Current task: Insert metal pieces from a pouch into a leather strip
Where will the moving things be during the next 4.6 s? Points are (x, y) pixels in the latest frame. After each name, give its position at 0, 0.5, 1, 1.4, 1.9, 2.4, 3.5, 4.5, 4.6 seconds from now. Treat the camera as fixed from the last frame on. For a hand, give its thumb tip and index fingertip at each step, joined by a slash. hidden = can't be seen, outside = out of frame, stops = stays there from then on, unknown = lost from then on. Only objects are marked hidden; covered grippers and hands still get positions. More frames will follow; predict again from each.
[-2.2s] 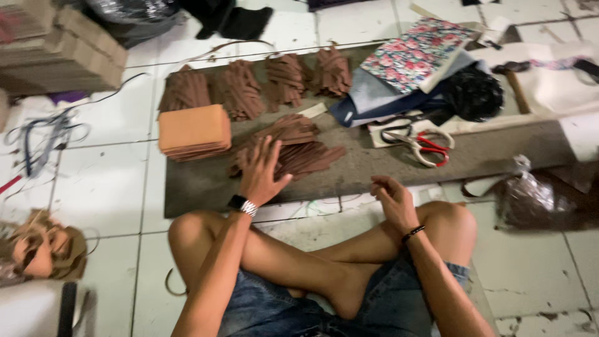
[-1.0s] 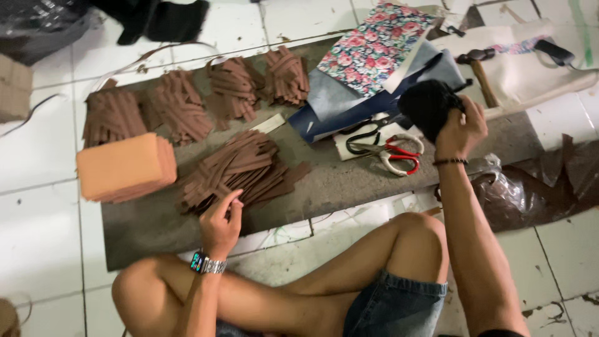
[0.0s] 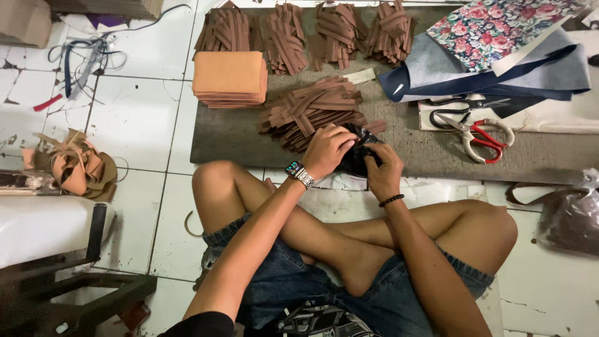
black plastic pouch: (357, 152) (361, 153) (373, 154) (373, 157) (378, 162) (374, 163) (366, 157) stops
left hand: (354, 139)/(357, 136) (357, 134)/(357, 132) (350, 142)/(350, 141) (350, 150)/(351, 149) (356, 151)/(359, 148) (355, 145)/(358, 144) (361, 139)/(369, 126) (365, 153)/(366, 142) (367, 146)/(362, 142)
right hand: (367, 156)/(363, 146) (364, 152)/(363, 143) (351, 162)/(367, 157) (352, 166)/(361, 157) (364, 161)/(362, 160) (381, 143)/(377, 145) (362, 154)/(362, 148) stops

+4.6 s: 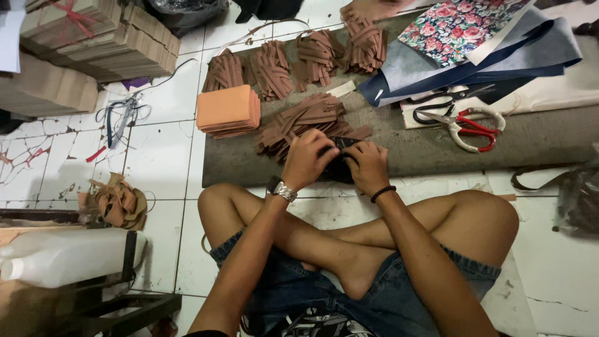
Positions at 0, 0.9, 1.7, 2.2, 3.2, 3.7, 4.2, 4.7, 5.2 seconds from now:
black plastic pouch: (339, 158) (340, 158) (345, 163) (339, 166) (329, 185) (319, 199) (343, 200) (333, 202) (324, 204)
left hand: (339, 150)/(335, 147) (334, 158)/(330, 153) (330, 163)/(329, 158) (309, 166)/(313, 172) (296, 184)/(304, 181) (304, 216)/(303, 195) (300, 223)/(305, 204) (284, 208)/(290, 194) (294, 208)/(299, 194)
right hand: (347, 159)/(345, 152) (344, 157)/(346, 154) (363, 150)/(359, 147) (375, 164)/(370, 172) (373, 179)/(369, 188) (323, 213)/(309, 212) (326, 207)/(330, 199) (321, 198)/(330, 198) (331, 206)/(336, 192)

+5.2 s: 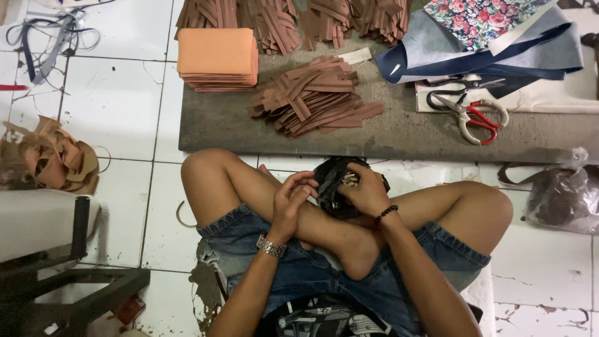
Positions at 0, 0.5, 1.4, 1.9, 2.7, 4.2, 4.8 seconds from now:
black plastic pouch: (335, 185) (336, 182) (350, 183) (353, 185) (360, 200) (348, 186) (339, 185)
handful of metal pieces: (350, 178) (354, 189) (392, 122) (399, 122) stops
left hand: (307, 189)/(312, 173) (308, 188)/(312, 174) (315, 186)/(319, 173) (318, 187)/(321, 173) (336, 213)/(338, 192) (317, 201)/(323, 198) (311, 191)/(318, 185)
right hand: (340, 187)/(343, 172) (354, 183)/(353, 172) (387, 133)/(391, 107) (431, 134)/(421, 115) (416, 135)/(418, 121) (328, 194)/(340, 195) (350, 196)/(342, 182)

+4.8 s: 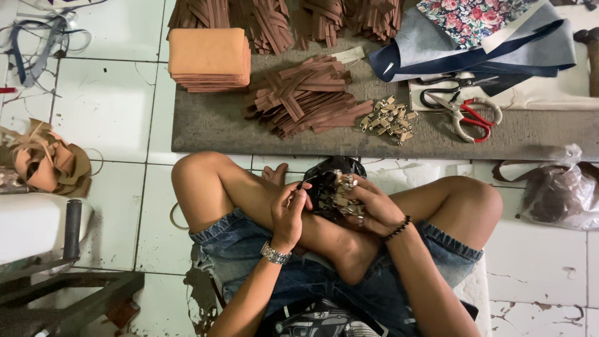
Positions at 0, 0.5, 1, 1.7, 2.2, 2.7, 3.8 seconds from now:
black plastic pouch: (331, 184) (338, 188) (336, 188) (337, 188) (342, 190) (354, 189) (543, 115)
handful of metal pieces: (346, 197) (390, 120) hidden hidden hidden hidden hidden
left hand: (303, 191)/(310, 185) (306, 190)/(313, 185) (310, 193)/(313, 186) (314, 195)/(318, 186) (376, 231)/(375, 213) (297, 207)/(303, 194) (302, 199)/(304, 193)
right hand: (343, 196)/(334, 182) (394, 121)/(393, 105) (423, 119)/(422, 95) (368, 190)/(370, 160) (359, 220)/(355, 207) (399, 188)/(403, 197) (410, 118)/(408, 112)

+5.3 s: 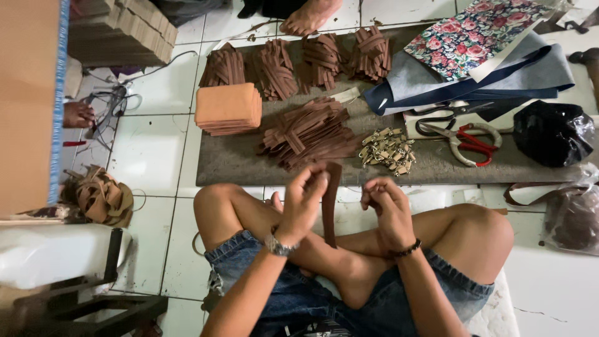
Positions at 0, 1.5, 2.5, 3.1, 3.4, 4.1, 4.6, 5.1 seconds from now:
brown leather strip: (329, 201) (320, 237) (336, 242) (326, 236) (324, 240) (320, 243) stops
brass zipper slider: (366, 195) (333, 234) (344, 232) (350, 229) (352, 234) (351, 243) stops
left hand: (324, 174)/(328, 166) (327, 233)/(328, 233) (332, 232)/(334, 229) (319, 228)/(319, 218) (321, 233)/(325, 221) (333, 248)/(331, 229) stops
right hand: (372, 193)/(366, 187) (333, 237)/(332, 232) (345, 232)/(341, 232) (352, 235)/(354, 217) (357, 239)/(358, 231) (356, 248)/(359, 243) (354, 248)/(356, 242) (348, 249)/(355, 236)

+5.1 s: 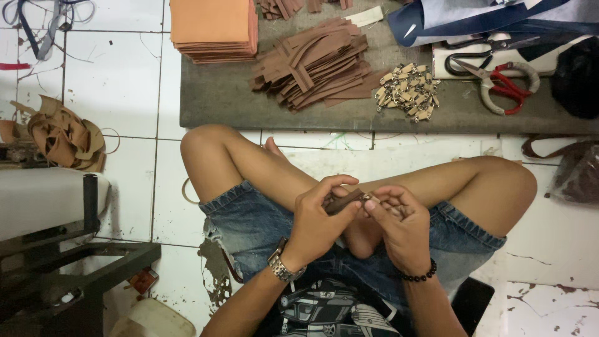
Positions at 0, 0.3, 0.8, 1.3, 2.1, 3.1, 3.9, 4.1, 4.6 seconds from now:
brass zipper slider: (367, 198) (368, 197) (368, 200) (362, 205) (358, 211) (361, 206) (364, 203) stops
left hand: (359, 203)/(357, 182) (363, 206)/(361, 184) (353, 197)/(354, 197) (354, 203)/(348, 202) (356, 209)/(341, 215) (358, 208)/(360, 218) (363, 212)/(367, 210) (357, 209)/(364, 206) (360, 210)/(359, 218)
right hand: (369, 204)/(376, 190) (371, 202)/(376, 193) (373, 204)/(373, 195) (367, 209)/(364, 202) (363, 213)/(356, 205) (376, 202)/(379, 196) (363, 205)/(362, 204) stops

